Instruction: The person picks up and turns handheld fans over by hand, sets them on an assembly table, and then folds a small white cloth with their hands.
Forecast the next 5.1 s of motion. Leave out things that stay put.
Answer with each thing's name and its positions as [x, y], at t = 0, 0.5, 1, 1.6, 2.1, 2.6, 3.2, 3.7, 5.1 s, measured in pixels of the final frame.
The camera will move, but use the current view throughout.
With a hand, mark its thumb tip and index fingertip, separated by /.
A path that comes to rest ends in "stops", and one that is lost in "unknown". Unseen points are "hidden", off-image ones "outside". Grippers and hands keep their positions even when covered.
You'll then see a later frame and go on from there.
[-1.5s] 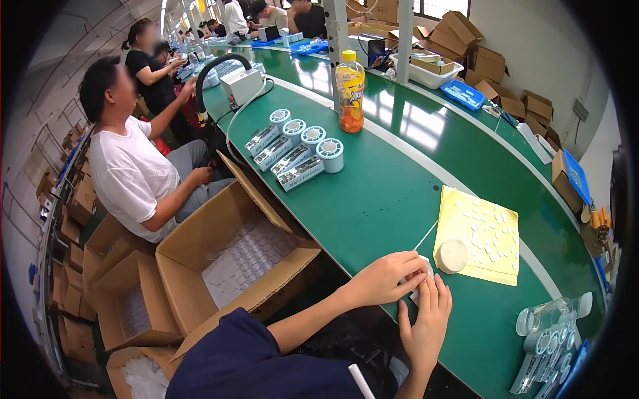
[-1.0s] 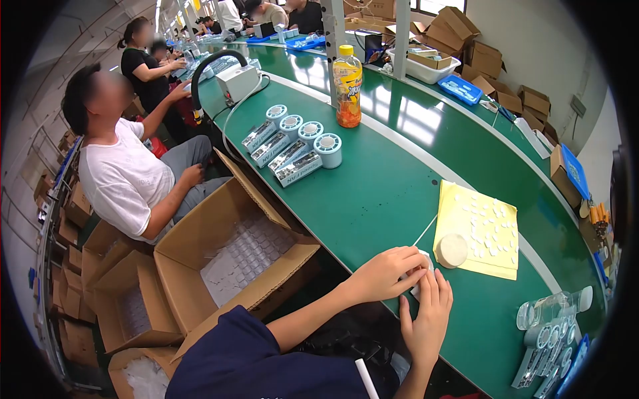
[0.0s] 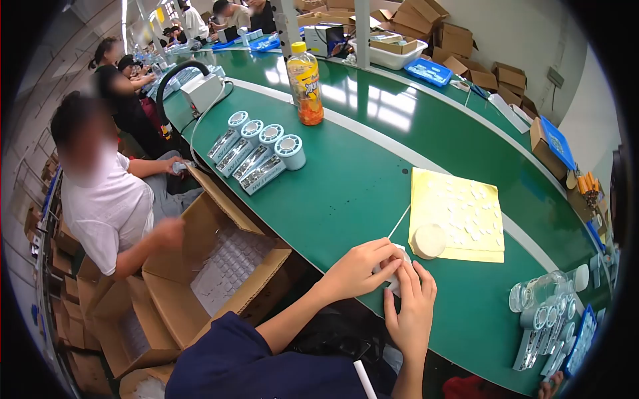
right hand: [390, 293]/[402, 264] [394, 291]/[402, 265] [390, 294]/[403, 268] [389, 297]/[403, 270] [390, 297]/[403, 270] [388, 299]/[396, 273] [390, 301]/[394, 279] [389, 301]/[393, 280] [379, 305]/[391, 280]

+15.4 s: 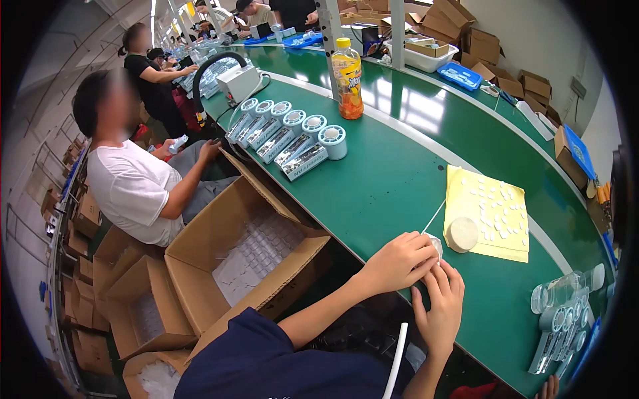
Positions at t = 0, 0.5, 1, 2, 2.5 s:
small white cloth: [433, 249] [433, 248] [434, 248] [431, 253] [491, 237]
right hand: [416, 291]/[428, 268] [416, 291]/[427, 268] [416, 292]/[427, 270] [449, 275]/[464, 248] [500, 318]/[511, 262]

